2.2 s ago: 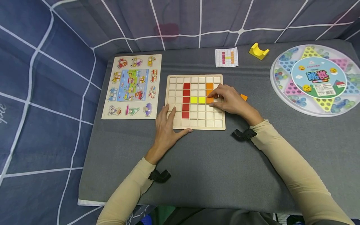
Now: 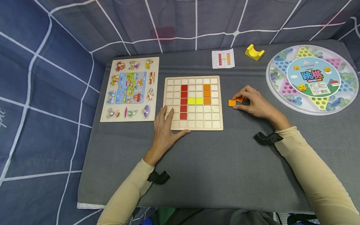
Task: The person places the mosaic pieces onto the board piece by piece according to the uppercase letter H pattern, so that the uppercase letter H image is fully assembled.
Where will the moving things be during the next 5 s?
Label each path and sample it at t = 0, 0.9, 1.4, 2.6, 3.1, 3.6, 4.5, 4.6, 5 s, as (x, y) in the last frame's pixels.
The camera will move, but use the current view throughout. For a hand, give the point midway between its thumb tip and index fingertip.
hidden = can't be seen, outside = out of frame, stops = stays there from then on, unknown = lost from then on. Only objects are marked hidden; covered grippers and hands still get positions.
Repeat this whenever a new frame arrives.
orange square mosaic tile: (232, 103) (232, 103) (230, 102) (208, 108) stops
right hand: (234, 104) (234, 103) (231, 103) (207, 109) (207, 110) (210, 109) (240, 99) stops

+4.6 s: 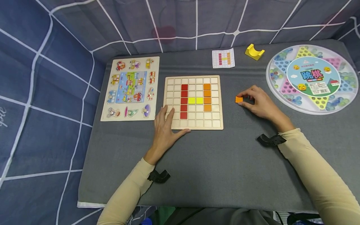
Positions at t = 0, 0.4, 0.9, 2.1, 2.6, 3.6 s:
orange square mosaic tile: (239, 99) (238, 100) (239, 101) (239, 101) (218, 110) (208, 115)
right hand: (239, 99) (239, 100) (240, 100) (239, 101) (218, 112) (207, 117)

